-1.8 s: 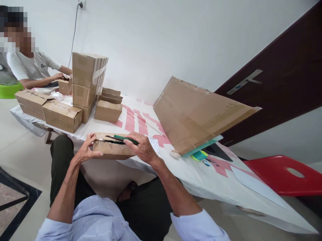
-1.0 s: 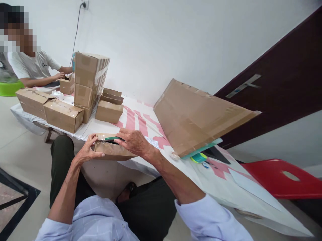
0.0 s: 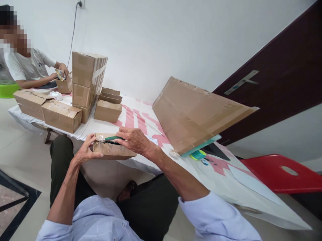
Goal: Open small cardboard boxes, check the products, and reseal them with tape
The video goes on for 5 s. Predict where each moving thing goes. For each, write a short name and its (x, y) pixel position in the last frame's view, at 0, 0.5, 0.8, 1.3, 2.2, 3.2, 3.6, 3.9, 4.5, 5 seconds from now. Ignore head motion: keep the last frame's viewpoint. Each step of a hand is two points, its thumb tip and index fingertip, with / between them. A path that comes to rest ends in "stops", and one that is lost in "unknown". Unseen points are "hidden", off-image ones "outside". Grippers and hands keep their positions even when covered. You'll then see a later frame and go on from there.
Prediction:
green utility knife: (115, 139) (115, 139) (112, 140) (117, 142) (136, 146) (144, 142) (142, 144) (141, 145) (150, 143) (140, 145)
left hand: (104, 156)/(102, 140) (104, 156)/(102, 140) (104, 157)/(103, 140) (104, 157)/(103, 139) (102, 156)/(100, 137) (102, 152)/(97, 135) stops
right hand: (114, 139)/(117, 139) (114, 140)/(115, 139) (112, 141)/(113, 139) (118, 142)/(119, 142) (133, 145)/(132, 143) (145, 142)/(142, 143) (143, 145)/(141, 144) (141, 146)/(140, 146) (150, 142)/(148, 144) (140, 146)/(140, 145)

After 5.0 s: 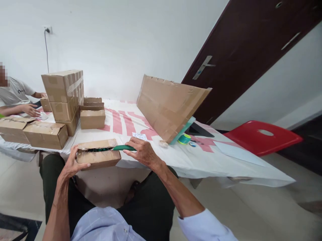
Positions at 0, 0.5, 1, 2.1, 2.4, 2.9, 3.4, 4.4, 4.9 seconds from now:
right hand: (124, 149)/(125, 148) (128, 147)/(128, 146) (116, 145)/(113, 141) (112, 143)/(112, 144) (112, 142)/(113, 145) (111, 137)/(114, 141) (111, 136)/(114, 140) (113, 132)/(116, 135) (117, 127)/(120, 131)

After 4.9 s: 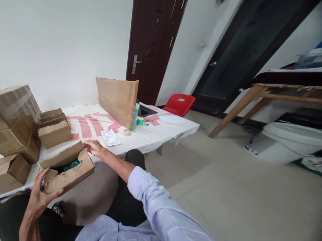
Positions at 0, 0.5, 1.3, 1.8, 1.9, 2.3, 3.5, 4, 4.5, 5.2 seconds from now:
small cardboard box: (67, 170) (67, 171) (69, 170) (69, 169) (70, 168) (71, 172) (72, 170) (74, 173) (71, 180) (73, 180)
left hand: (61, 186)/(50, 170) (60, 184)/(49, 169) (60, 183)/(49, 168) (60, 182)/(50, 167) (61, 182)/(50, 166) (64, 187)/(51, 169) (64, 182)/(54, 166) (69, 189)/(58, 171) (71, 191)/(62, 177) (72, 195)/(61, 173)
right hand: (82, 139)/(86, 142) (115, 131)/(115, 134) (127, 132)/(125, 133) (127, 131)/(127, 132) (127, 131)/(127, 132) (127, 136)/(126, 136) (129, 134)/(127, 133) (90, 136)/(87, 136) (74, 174)/(73, 173) (72, 166)/(73, 169)

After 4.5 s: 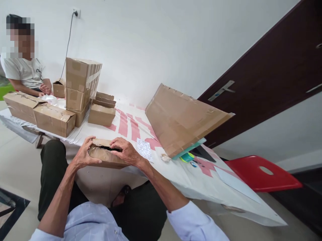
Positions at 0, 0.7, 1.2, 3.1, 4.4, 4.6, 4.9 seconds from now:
small cardboard box: (107, 154) (108, 154) (112, 153) (112, 151) (116, 126) stops
green product can: (113, 144) (113, 144) (113, 144) (107, 150) (111, 137) stops
left hand: (103, 161)/(99, 145) (101, 165)/(100, 142) (97, 166)/(102, 148) (105, 160)/(98, 133) (110, 143)/(104, 121) (111, 141)/(102, 118) (109, 137)/(100, 118)
right hand: (110, 150)/(110, 150) (112, 143)/(110, 146) (113, 133)/(114, 137) (109, 157)/(105, 147) (125, 134)/(117, 124) unknown

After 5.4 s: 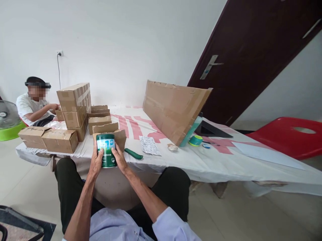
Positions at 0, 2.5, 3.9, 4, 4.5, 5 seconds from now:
small cardboard box: (110, 134) (110, 143) hidden hidden hidden hidden
green product can: (107, 151) (103, 124) hidden hidden hidden hidden
left hand: (102, 148)/(98, 138) (89, 137)/(87, 137) unknown
right hand: (112, 147)/(110, 140) (122, 144)/(121, 146) (134, 152)/(133, 153) (134, 152)/(133, 153) (135, 153)/(134, 153) (134, 155)/(134, 155)

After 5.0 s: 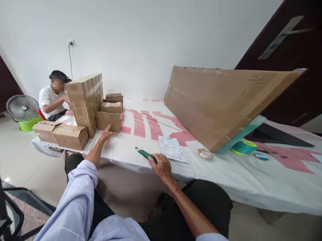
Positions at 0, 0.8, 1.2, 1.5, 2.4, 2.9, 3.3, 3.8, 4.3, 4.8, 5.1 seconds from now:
green utility knife: (146, 155) (147, 156) (147, 156) (146, 155) (149, 157) (147, 156) (145, 155) (143, 154) (148, 150) (117, 155) (113, 155)
small cardboard box: (70, 137) (73, 137) (109, 145) (112, 146) (121, 153) (120, 157) (119, 159) (114, 157) (110, 157) stops
right hand: (150, 157)/(150, 157) (149, 158)/(150, 157) (149, 158)/(150, 157) (149, 157)/(150, 157) (149, 150)/(148, 149) (141, 151)/(137, 149) (138, 153)/(135, 148) (141, 151)/(140, 149) (151, 152)/(148, 150) (116, 157)/(117, 157) (113, 156)/(117, 156)

